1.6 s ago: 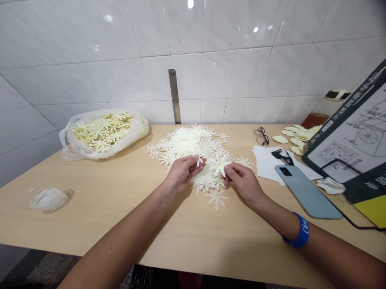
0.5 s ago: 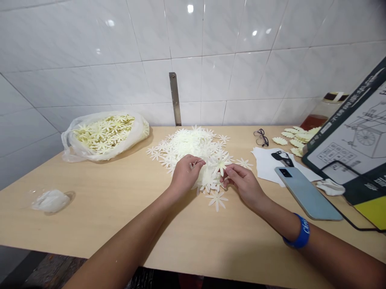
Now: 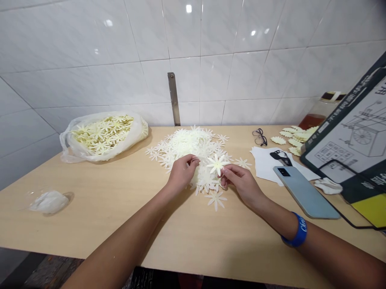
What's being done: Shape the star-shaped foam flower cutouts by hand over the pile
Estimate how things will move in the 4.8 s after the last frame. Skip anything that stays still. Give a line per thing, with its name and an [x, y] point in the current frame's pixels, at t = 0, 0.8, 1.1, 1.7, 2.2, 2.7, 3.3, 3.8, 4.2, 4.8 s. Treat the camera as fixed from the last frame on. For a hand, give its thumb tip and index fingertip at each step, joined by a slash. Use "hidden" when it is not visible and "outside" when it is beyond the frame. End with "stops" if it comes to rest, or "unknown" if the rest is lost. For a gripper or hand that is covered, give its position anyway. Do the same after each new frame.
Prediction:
stack of cream flower cutouts: [217, 165] [217, 168] [218, 175] [218, 173] [218, 171] [216, 166] [220, 162] stops
cream flower cutout: hidden hidden hidden hidden hidden [201, 158] [203, 159] [201, 160] [200, 163] [192, 158]
left hand: [198, 161]/[199, 165] [209, 166]/[214, 163] [217, 174]/[224, 174] [215, 172]/[220, 175] [214, 170]/[217, 172] [199, 157]/[196, 160] [202, 158]/[198, 162] [203, 156]/[200, 160] [203, 158]/[200, 165] [202, 157]/[190, 168]
right hand: [221, 169]/[221, 177] [222, 170]/[221, 179] [220, 175]/[221, 184] [221, 175]/[221, 185] [221, 173]/[220, 183] [224, 169]/[222, 179] [225, 167]/[225, 176] stops

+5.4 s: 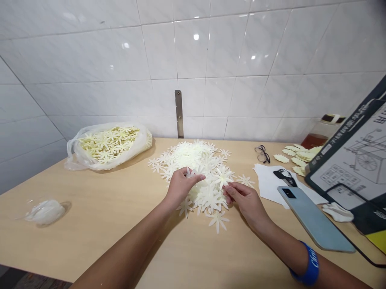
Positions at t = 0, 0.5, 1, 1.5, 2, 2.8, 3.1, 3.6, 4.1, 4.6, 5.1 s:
stack of cream flower cutouts: [223, 177] [223, 175] [221, 192] [219, 188] [220, 181] [220, 179] [219, 184] [219, 189] [220, 183] stops
left hand: [204, 175]/[192, 181] [196, 170]/[198, 174] [218, 193]/[223, 190] [214, 186]/[216, 189] [194, 175]/[193, 169] [197, 171]/[196, 168] [213, 184]/[216, 182] [214, 185]/[218, 187] [198, 171]/[195, 168] [200, 173]/[199, 182] [207, 179]/[213, 177]
right hand: [225, 185]/[225, 195] [226, 184]/[226, 192] [222, 192]/[223, 200] [221, 193]/[222, 203] [228, 185]/[225, 195] [225, 186]/[224, 196] [221, 189]/[222, 197] [221, 190]/[220, 200] [225, 186]/[223, 195] [222, 189]/[221, 198] [222, 188]/[222, 198]

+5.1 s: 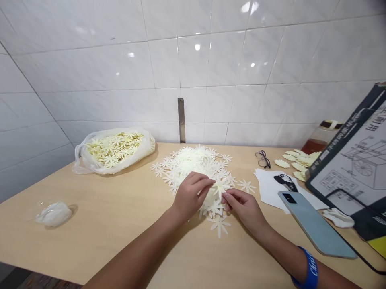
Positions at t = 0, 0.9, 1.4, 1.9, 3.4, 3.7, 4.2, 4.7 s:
stack of cream flower cutouts: [219, 187] [222, 195] [221, 188] [221, 186] [221, 188] [222, 196] [220, 191] [218, 191]
left hand: [209, 184]/[215, 182] [223, 197]/[225, 195] [201, 173]/[200, 176] [197, 173]/[201, 172] [211, 186]/[215, 181] [220, 195]/[222, 194] [215, 189]/[217, 190] [203, 177]/[203, 181]

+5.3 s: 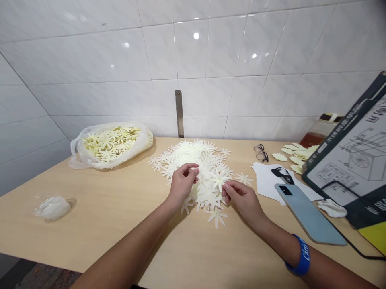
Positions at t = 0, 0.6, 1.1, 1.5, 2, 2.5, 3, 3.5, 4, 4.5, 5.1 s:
stack of cream flower cutouts: [218, 180] [219, 187] [219, 184] [216, 184] [224, 181] [214, 188] [223, 179] [223, 180] [223, 178] [222, 177] [222, 181]
cream flower cutout: hidden hidden hidden hidden [197, 170] [207, 180] [206, 179] [205, 181] [197, 176] [193, 173] hidden
left hand: [198, 170]/[199, 168] [217, 187]/[220, 185] [215, 186]/[219, 188] [209, 177]/[209, 181] [196, 169]/[193, 171] [210, 174]/[212, 179] [209, 174]/[206, 182] [210, 175]/[207, 182] [206, 175]/[198, 180] [204, 172]/[192, 181] [198, 170]/[198, 166]
right hand: [224, 185]/[224, 194] [221, 188]/[221, 197] [221, 189]/[220, 198] [221, 188]/[220, 198] [231, 184]/[229, 194] [221, 193]/[216, 197] [228, 184]/[226, 192] [228, 182]/[227, 191] [228, 182]/[226, 190] [228, 181]/[226, 189] [226, 184]/[227, 192]

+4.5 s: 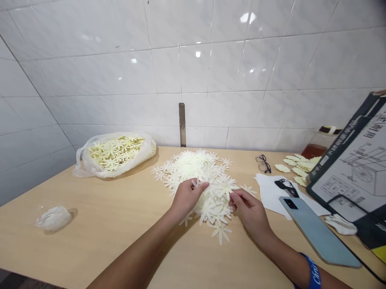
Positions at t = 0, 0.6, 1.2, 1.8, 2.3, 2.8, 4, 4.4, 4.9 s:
stack of cream flower cutouts: [226, 189] [226, 193] [226, 199] [228, 199] [221, 200] [227, 192] [226, 193] [226, 189] [222, 193]
cream flower cutout: hidden hidden hidden hidden [211, 188] [194, 178] [207, 182] [203, 185] hidden
left hand: [207, 184]/[195, 193] [201, 181]/[201, 176] [222, 201]/[226, 202] [227, 204]/[229, 203] [210, 183]/[210, 189] [196, 177]/[195, 176] [210, 183]/[207, 185] [204, 179]/[200, 183] [204, 184]/[203, 179]
right hand: [232, 194]/[230, 201] [230, 196]/[231, 205] [225, 203]/[228, 212] [226, 202]/[229, 214] [229, 201]/[233, 216] [233, 197]/[234, 211] [231, 198]/[231, 210] [230, 195]/[227, 202] [226, 198]/[227, 209]

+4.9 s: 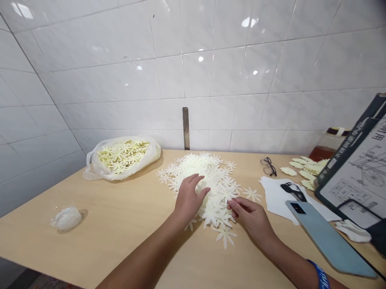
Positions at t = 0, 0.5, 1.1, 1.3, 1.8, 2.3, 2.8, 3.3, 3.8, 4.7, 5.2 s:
stack of cream flower cutouts: [226, 195] [226, 203] [224, 195] [226, 194] [224, 199] [224, 205] [225, 199] [226, 196] [227, 194] [226, 197] [226, 201]
left hand: [208, 186]/[207, 181] [224, 202]/[230, 203] [206, 183]/[204, 186] [202, 183]/[200, 182] [209, 186]/[206, 190] [226, 204]/[228, 205] [208, 183]/[206, 187] [210, 185]/[208, 182] [206, 185]/[207, 180] [209, 185]/[205, 194] [226, 198]/[227, 199]

